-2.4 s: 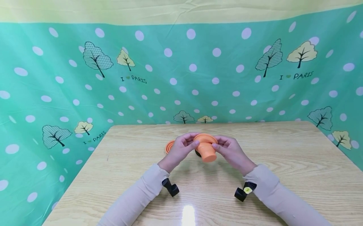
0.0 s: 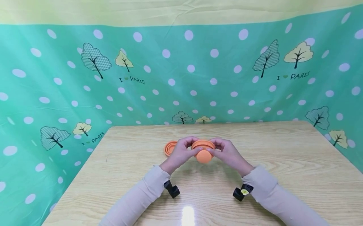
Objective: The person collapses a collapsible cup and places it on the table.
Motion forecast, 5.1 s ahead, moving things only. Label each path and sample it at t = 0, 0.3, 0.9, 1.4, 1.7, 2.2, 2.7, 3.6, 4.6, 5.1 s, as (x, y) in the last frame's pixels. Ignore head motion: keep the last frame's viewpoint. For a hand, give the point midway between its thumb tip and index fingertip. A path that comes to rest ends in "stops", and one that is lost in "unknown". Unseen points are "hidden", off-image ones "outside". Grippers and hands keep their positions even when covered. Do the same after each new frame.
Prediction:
orange collapsible cup: (204, 151) (206, 147) (206, 145) (204, 147) (206, 151) (207, 144) (206, 144) (204, 149) (206, 144) (205, 145)
left hand: (202, 147) (200, 142) (199, 140) (200, 141) (203, 143) (200, 139) stops

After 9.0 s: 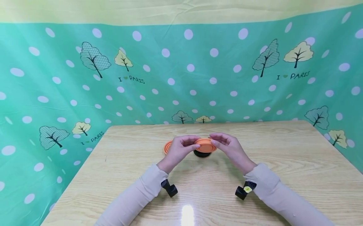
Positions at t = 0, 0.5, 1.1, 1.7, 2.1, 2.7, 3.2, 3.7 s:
orange collapsible cup: (205, 146) (204, 144) (206, 142) (207, 142) (206, 143) (204, 140) (206, 142) (221, 142)
left hand: (199, 143) (199, 143) (199, 142) (200, 140) (202, 141) (200, 140) (202, 141) (185, 141)
right hand: (209, 138) (208, 138) (207, 137) (208, 138) (207, 140) (205, 141) (207, 142) (221, 143)

